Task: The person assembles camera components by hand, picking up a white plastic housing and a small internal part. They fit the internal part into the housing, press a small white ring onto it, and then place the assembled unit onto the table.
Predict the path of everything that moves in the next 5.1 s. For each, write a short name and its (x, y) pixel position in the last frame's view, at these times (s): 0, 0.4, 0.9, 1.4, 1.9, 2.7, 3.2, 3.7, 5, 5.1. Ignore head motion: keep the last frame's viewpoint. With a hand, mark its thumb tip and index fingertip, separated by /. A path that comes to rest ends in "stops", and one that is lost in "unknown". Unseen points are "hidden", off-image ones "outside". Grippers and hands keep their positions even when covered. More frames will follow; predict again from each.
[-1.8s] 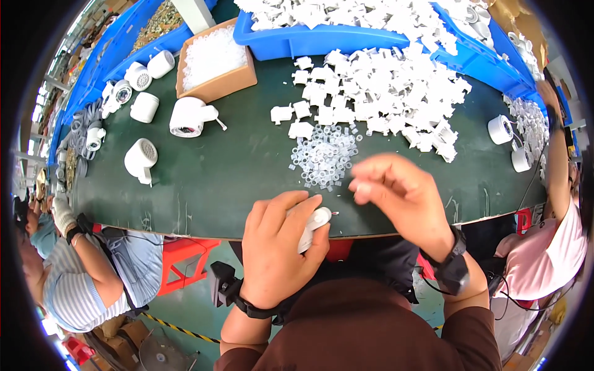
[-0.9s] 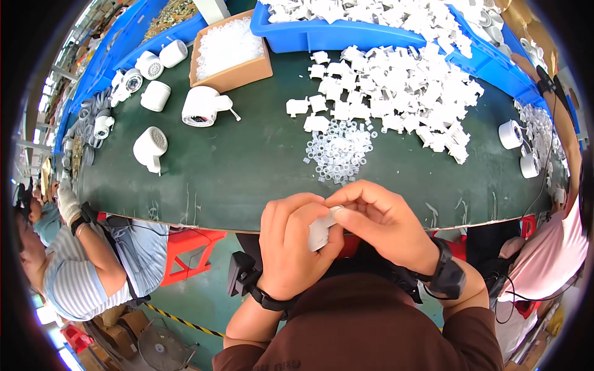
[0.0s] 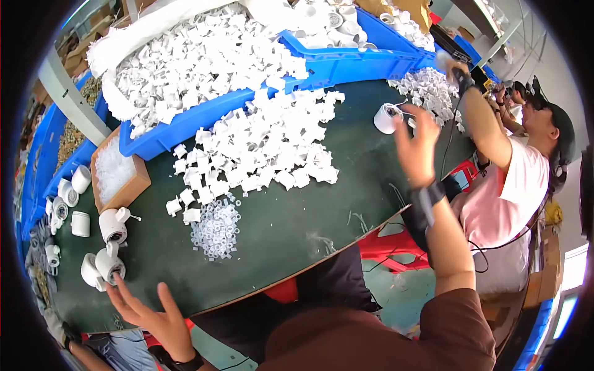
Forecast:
white camera housing: (387, 119) (378, 122) (344, 196) (275, 260) (227, 296) (238, 295) (240, 298) (247, 311) (226, 290) (227, 289)
small white plastic clip: hidden hidden hidden (304, 201) (304, 201) (304, 201) (304, 198) (252, 280) (233, 282) (232, 282)
left hand: (150, 286)/(114, 275) (175, 281)/(140, 266) (179, 280)/(148, 263) (248, 302)/(218, 273) (239, 296)/(219, 273) (239, 286)/(233, 277) (237, 286)/(233, 280) (228, 288)/(244, 280) (222, 296)/(217, 266) (227, 297)/(221, 267)
right hand: (396, 121)/(407, 110) (368, 126)/(377, 105) (352, 217)/(346, 174) (296, 272)/(273, 253) (245, 279)/(230, 262) (249, 282)/(241, 279) (303, 200)/(304, 185) (260, 271)/(236, 266) (242, 296)/(225, 270) (241, 296)/(227, 272)

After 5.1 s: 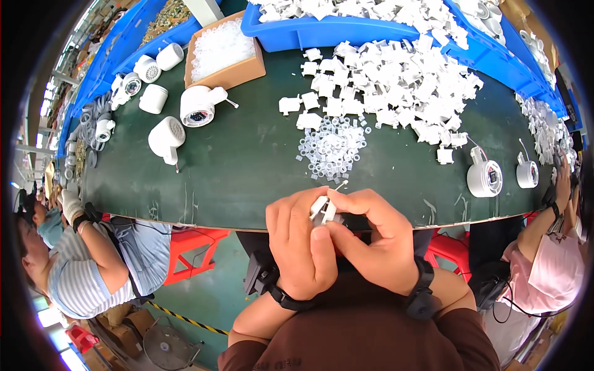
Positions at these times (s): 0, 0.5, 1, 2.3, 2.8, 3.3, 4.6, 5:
white camera housing: (319, 217) (315, 230) (325, 224) (317, 231) (188, 152) stops
white camera housing: (484, 178) (484, 178) (484, 178) (484, 178) (485, 175) (363, 213) (321, 230) (327, 230)
small white plastic clip: (329, 211) (319, 219) (337, 210) (332, 215) hidden hidden hidden hidden
left hand: (321, 227)/(322, 190) (329, 225)/(321, 202) (335, 219)/(330, 199) (326, 225)/(323, 216) (244, 191)/(218, 158) (370, 239)/(354, 192) (327, 216)/(325, 209) (332, 218)/(330, 209)
right hand: (329, 231)/(331, 198) (338, 233)/(325, 208) (385, 128)/(383, 121) (339, 212)/(335, 205) (472, 184)/(500, 157) (355, 240)/(381, 198) (421, 179)/(418, 160) (441, 169)/(436, 151)

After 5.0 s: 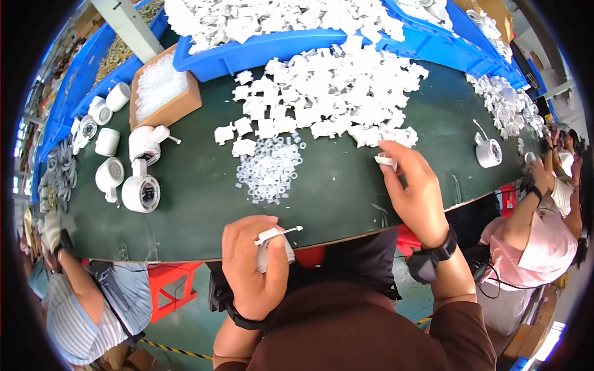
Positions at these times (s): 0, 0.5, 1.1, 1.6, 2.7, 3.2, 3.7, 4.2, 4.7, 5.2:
white camera housing: (275, 251) (282, 260) (263, 242) (268, 236) (260, 263) (267, 243) (272, 247) (266, 248) (267, 251) (144, 195)
small white plastic clip: (386, 161) (303, 215) (278, 234) (270, 231) (251, 234) (274, 227) (282, 232) hidden hidden hidden
small translucent ring: hidden hidden hidden hidden hidden (299, 173) (301, 208) (278, 229) (283, 227) hidden
left hand: (278, 238)/(276, 230) (290, 245)/(287, 233) (267, 244)/(265, 211) (274, 243)/(267, 213) (255, 241)/(265, 226) (275, 236)/(272, 218) (281, 241)/(278, 220) (281, 240)/(270, 224) (281, 237)/(274, 230) (147, 192)/(141, 175)
right hand: (389, 170)/(381, 152) (312, 229)/(296, 198) (285, 249)/(275, 216) (278, 246)/(274, 215) (280, 236)/(274, 225) (306, 176)/(308, 171) (311, 214)/(302, 207) (291, 231)/(277, 224) (291, 225)/(276, 220) (445, 143)/(454, 132)

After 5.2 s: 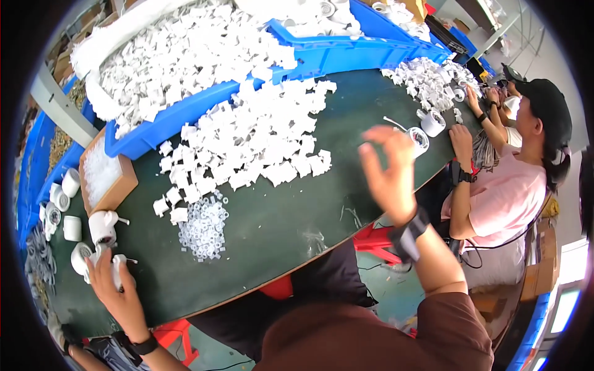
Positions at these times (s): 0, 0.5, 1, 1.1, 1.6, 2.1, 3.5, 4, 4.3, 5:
white camera housing: (115, 271) (96, 260) stops
white camera housing: (416, 142) (400, 150) (333, 207) (336, 208) (232, 284) (228, 298) (226, 297) (233, 301) (248, 303) (216, 300)
white camera housing: (432, 123) (399, 126) (346, 168) stops
small white plastic clip: hidden hidden hidden hidden hidden hidden (238, 181) (253, 200) (244, 268) (240, 285)
left hand: (118, 267)/(108, 253) (119, 271)/(93, 258) (198, 299)/(178, 281) (212, 301)/(199, 284) (249, 293)/(215, 267) (240, 286)/(221, 272) (219, 285)/(223, 282) (227, 289)/(231, 284) (237, 289)/(245, 284) (216, 287)/(210, 275)
right hand: (366, 150)/(372, 137) (396, 125)/(399, 115) (336, 229)/(338, 184) (329, 229)/(333, 189) (261, 305)/(241, 268) (241, 291)/(231, 286) (253, 186)/(236, 178) (260, 207)/(253, 200) (256, 275)/(247, 265) (250, 290)/(224, 270)

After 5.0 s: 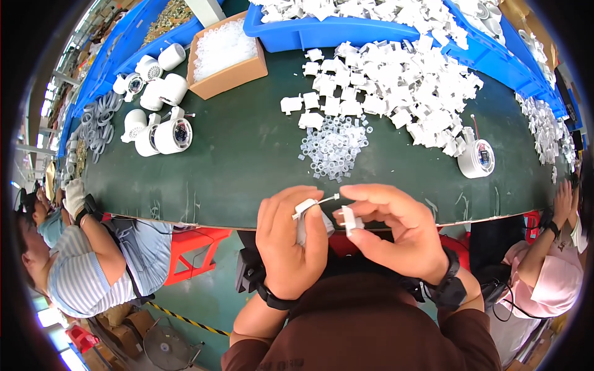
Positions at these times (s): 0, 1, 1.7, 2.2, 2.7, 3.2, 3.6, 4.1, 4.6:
white camera housing: (312, 225) (326, 216) (312, 222) (327, 220) (338, 221) (334, 225) (331, 231) (193, 134) (193, 134)
white camera housing: (476, 159) (476, 159) (476, 159) (476, 159) (476, 159) (476, 159) (476, 159) (477, 157) (350, 212)
small white plastic clip: (350, 220) (329, 211) (321, 209) (338, 205) (348, 207) hidden hidden hidden hidden
small translucent ring: hidden hidden hidden (358, 141) (364, 198) (341, 200) (347, 212) hidden hidden
left hand: (318, 211)/(319, 196) (330, 220)/(325, 194) (319, 219)/(318, 201) (333, 215)/(334, 195) (340, 218)/(344, 196) (340, 216)/(339, 201) (337, 222)/(336, 212) (254, 183)/(192, 151) (359, 234)/(340, 184)
right hand: (355, 229)/(343, 196) (330, 231)/(332, 201) (345, 206)/(342, 198) (369, 150)/(362, 142) (373, 199)/(364, 191) (348, 212)/(341, 197) (352, 207)/(344, 200) (467, 165)/(494, 138) (353, 238)/(365, 195)

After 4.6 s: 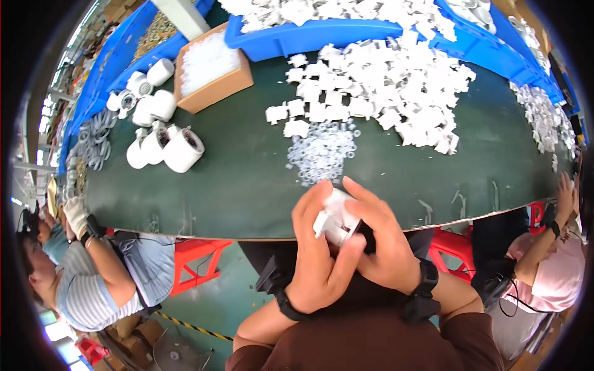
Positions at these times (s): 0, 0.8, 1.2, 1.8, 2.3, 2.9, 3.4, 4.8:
white camera housing: (339, 219) (321, 231) (325, 238) (327, 238) (332, 243) (298, 235) (305, 227) (311, 234)
small white plastic clip: hidden hidden hidden (406, 127) (350, 209) (346, 221) (319, 222) (323, 220)
left hand: (348, 240)/(326, 192) (319, 226)/(322, 212) (325, 227)/(325, 216) (324, 224)/(325, 218) (336, 228)/(341, 221) (308, 222)/(310, 210) (312, 232)/(311, 198) (318, 229)/(313, 213)
right hand: (344, 244)/(351, 202) (336, 222)/(332, 216) (349, 228)/(342, 206) (412, 138)/(416, 133) (363, 215)/(356, 197) (348, 233)/(332, 201) (325, 238)/(315, 204) (368, 156)/(364, 148)

